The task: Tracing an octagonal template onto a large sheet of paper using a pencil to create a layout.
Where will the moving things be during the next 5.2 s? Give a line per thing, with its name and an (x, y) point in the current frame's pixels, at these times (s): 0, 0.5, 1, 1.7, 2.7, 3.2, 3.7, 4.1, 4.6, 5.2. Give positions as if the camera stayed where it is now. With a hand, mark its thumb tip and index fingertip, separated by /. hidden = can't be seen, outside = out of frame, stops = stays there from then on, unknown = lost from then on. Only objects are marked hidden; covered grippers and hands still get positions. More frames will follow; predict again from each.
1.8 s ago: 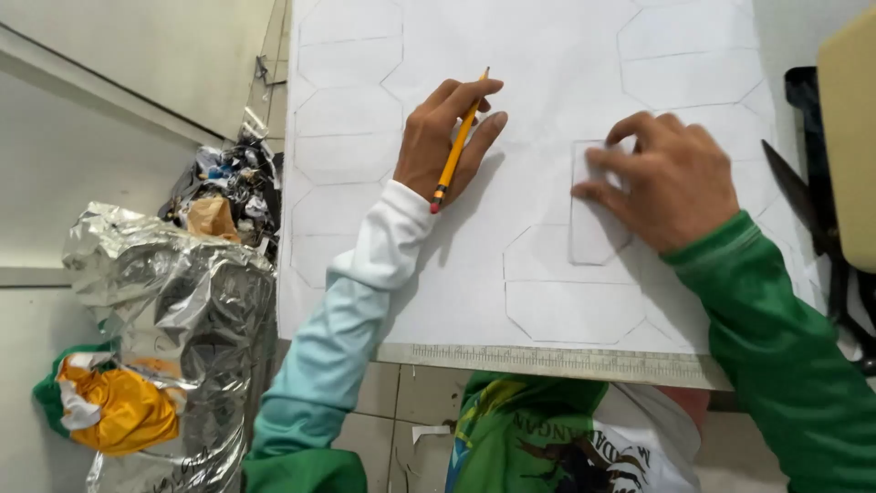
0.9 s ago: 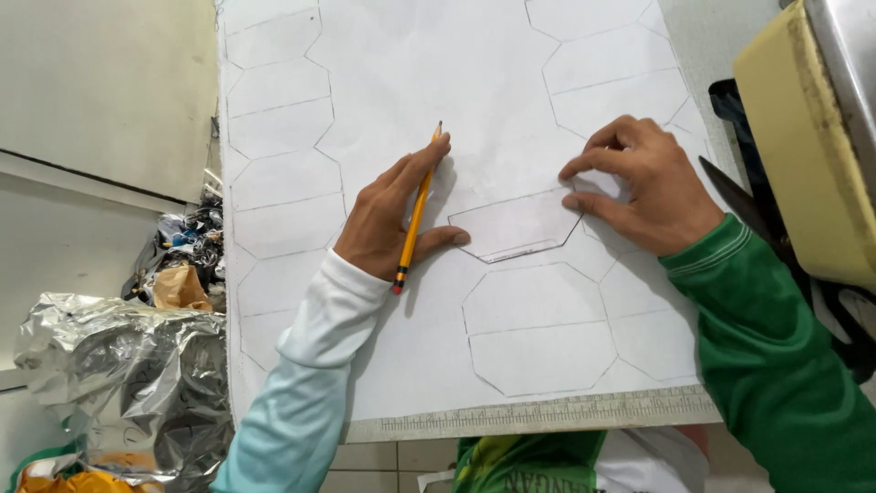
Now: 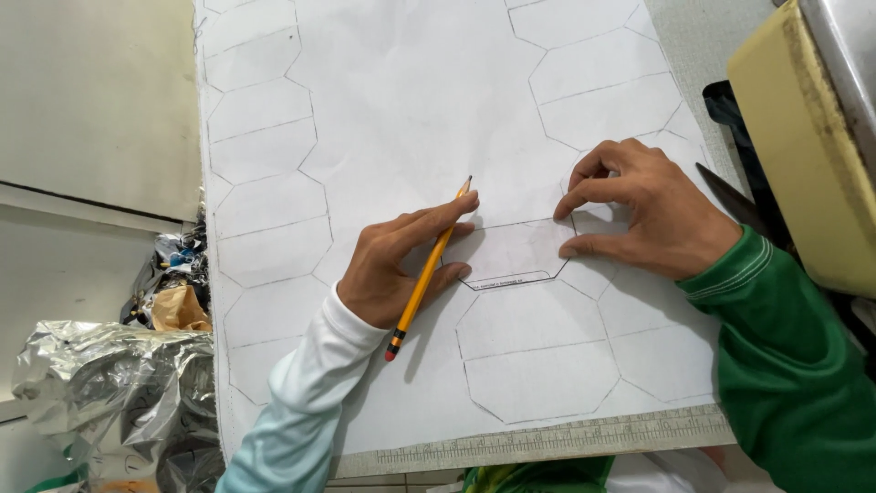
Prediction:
yellow pencil: (431, 266) (431, 268) (432, 266) (418, 256) (426, 262) (422, 266) (429, 269) (431, 268) (449, 264) (448, 263)
left hand: (470, 268)/(469, 203) (470, 271)/(469, 207) (469, 269)/(468, 205) (457, 260)/(452, 192) (461, 267)/(460, 201) stops
right hand: (561, 256)/(559, 219) (574, 237)/(558, 218) (564, 231)/(558, 216) (543, 236)/(547, 213) (537, 254)/(523, 217) (540, 255)/(531, 216) (549, 263)/(540, 217) (552, 262)/(540, 217) (554, 255)/(540, 216) (555, 254)/(540, 219)

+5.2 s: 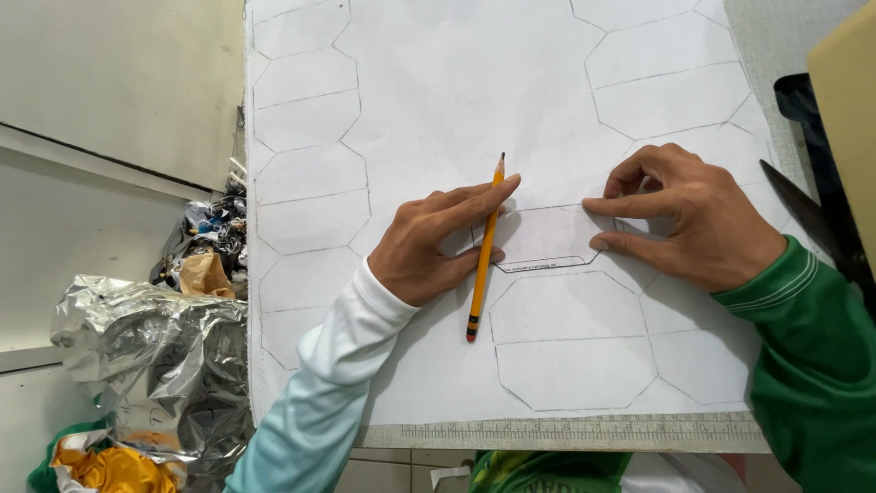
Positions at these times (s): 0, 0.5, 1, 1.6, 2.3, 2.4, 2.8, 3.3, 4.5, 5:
yellow pencil: (487, 245) (489, 248) (494, 256) (517, 286) (563, 261) (601, 252) (735, 153) (689, 218) (688, 191) (835, 368)
left hand: (504, 248)/(511, 184) (506, 255)/(513, 189) (489, 244)/(528, 198) (529, 249)/(566, 241) (524, 257)/(545, 189) (521, 255)/(547, 195) (529, 253)/(556, 253) (535, 253)/(550, 250) (525, 255)/(572, 243) (509, 264)/(577, 241)
right hand: (597, 246)/(585, 207) (598, 247)/(584, 211) (598, 247)/(585, 209) (591, 246)/(582, 188) (599, 245)/(598, 225) (646, 245)/(641, 218) (665, 172)/(662, 160) (606, 213)/(603, 208) (646, 189)/(613, 131) (873, 331)/(861, 289)

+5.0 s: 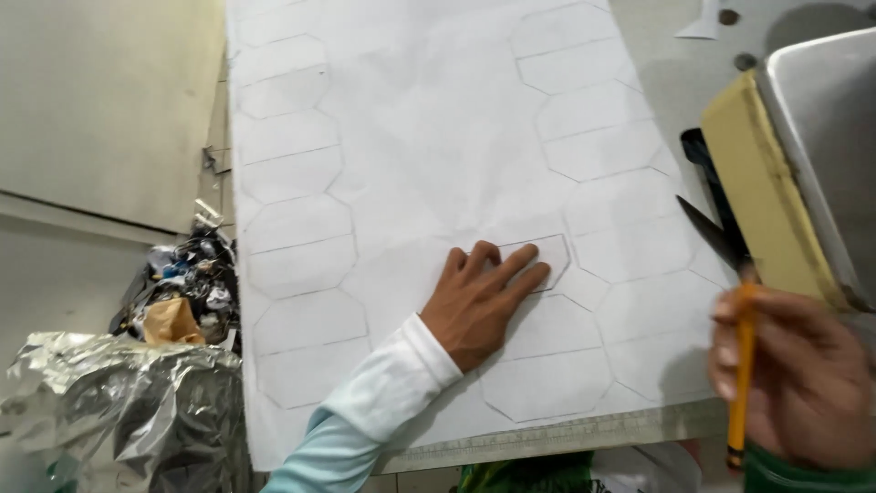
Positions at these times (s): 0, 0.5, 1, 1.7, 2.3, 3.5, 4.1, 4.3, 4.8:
yellow pencil: (745, 363) (723, 302) (648, 287) (643, 296) (646, 296) (667, 306) (673, 246) (667, 249) (663, 252)
left hand: (485, 295)/(541, 272) (484, 293)/(554, 263) (492, 291)/(553, 261) (493, 289)/(553, 257) (494, 288)/(554, 256) (492, 287)/(554, 257) (505, 285)/(552, 259) (511, 279)/(553, 259) (501, 276)/(553, 256)
right hand: (767, 331)/(753, 300) (656, 284)/(630, 269) (598, 261)/(604, 240) (595, 269)/(593, 253) (594, 268)/(598, 249) (606, 278)/(608, 264) (602, 257)/(610, 265) (594, 265)/(611, 266) (588, 265)/(605, 269)

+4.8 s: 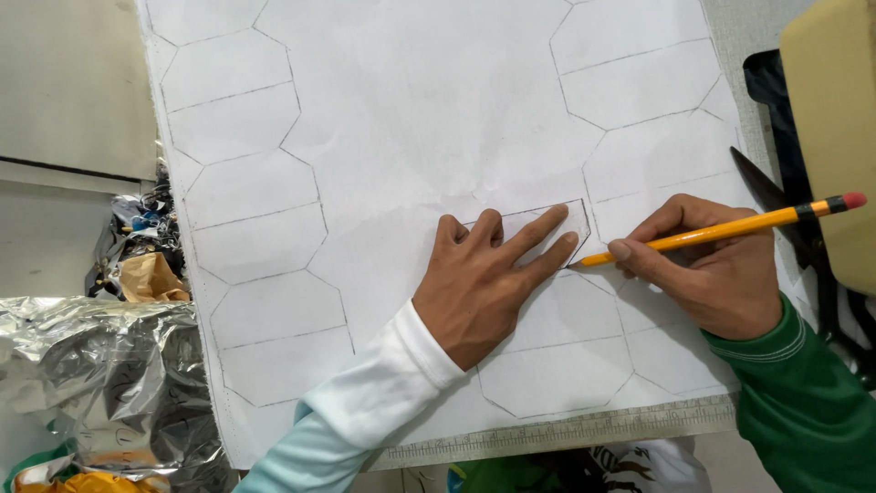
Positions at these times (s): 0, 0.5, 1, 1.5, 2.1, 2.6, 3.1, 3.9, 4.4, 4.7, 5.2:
yellow pencil: (709, 234) (720, 213) (723, 213) (731, 206) (729, 224) (712, 229) (688, 136) (532, 195) (615, 170) (604, 177) (658, 161)
white half-octagon template: (528, 238) (526, 238) (527, 238) (529, 240) (526, 239) (524, 252) (507, 254) stops
left hand: (502, 260)/(568, 237) (500, 259)/(568, 237) (498, 261)/(569, 238) (493, 263)/(571, 240) (497, 261)/(566, 241) (495, 272)/(568, 250) (535, 270)/(563, 241) (569, 318)/(544, 248) (572, 316)/(556, 239) (573, 317)/(556, 241) (572, 316)/(563, 242)
right hand: (611, 246)/(630, 251) (622, 218)/(645, 226) (620, 222)/(643, 227) (634, 206)/(658, 217) (633, 229)/(657, 227) (640, 216)/(630, 181) (586, 144)/(572, 149) (476, 219)/(476, 207) (538, 203)/(548, 193) (530, 201)/(539, 195) (583, 184)/(586, 191)

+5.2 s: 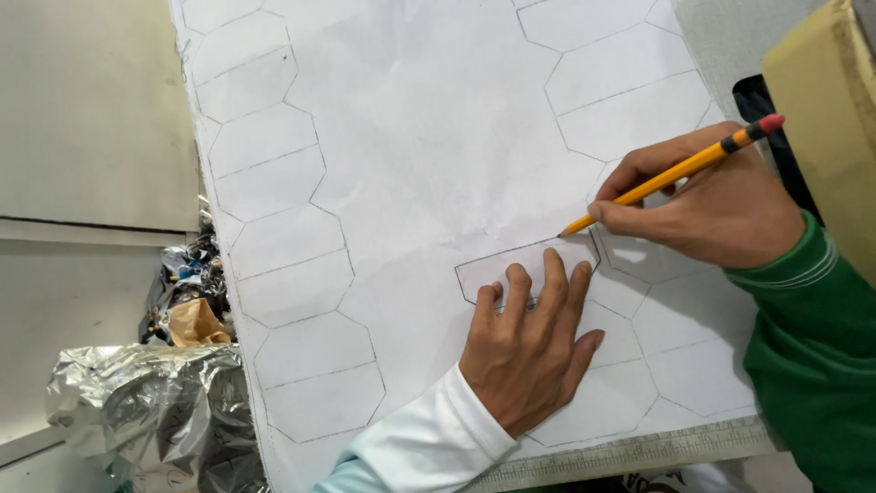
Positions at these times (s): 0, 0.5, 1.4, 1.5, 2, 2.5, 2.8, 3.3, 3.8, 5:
yellow pencil: (665, 179) (670, 179) (698, 175) (701, 175) (591, 252) (578, 280) (568, 299) (554, 313) (542, 308) (416, 336)
white half-octagon template: (528, 273) (529, 273) (529, 274) (527, 273) (517, 279) (528, 272) (530, 274) (532, 270) (546, 271) (520, 266)
left hand: (599, 333)/(582, 262) (597, 328)/(584, 262) (597, 326)/(586, 262) (597, 327)/(583, 263) (561, 326)/(572, 262) (486, 302)/(520, 267) (488, 289)/(526, 238) (480, 295)/(512, 275) (505, 273)/(520, 257) (455, 299)/(445, 286)
right hand: (596, 206)/(600, 212) (601, 202)/(610, 208) (618, 195)/(628, 201) (604, 198)/(599, 186) (569, 255)/(540, 261) (556, 283)/(540, 271) (555, 294)/(530, 286) (557, 291)/(542, 289) (556, 274)/(530, 287) (558, 273)/(493, 291)

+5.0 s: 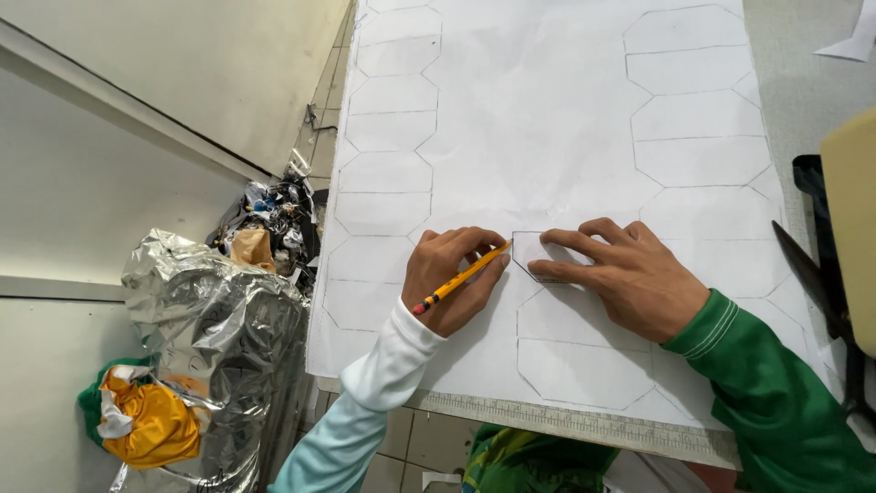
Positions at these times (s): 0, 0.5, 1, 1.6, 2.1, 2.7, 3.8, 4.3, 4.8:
yellow pencil: (465, 275) (476, 292) (487, 295) (485, 290) (483, 294) (481, 299) (477, 300) (473, 288) (476, 290)
left hand: (507, 256)/(502, 244) (509, 263)/(506, 253) (514, 261)/(511, 257) (513, 256)/(510, 252) (511, 258)/(508, 254) (511, 269)/(509, 266) (526, 290)/(525, 288) stops

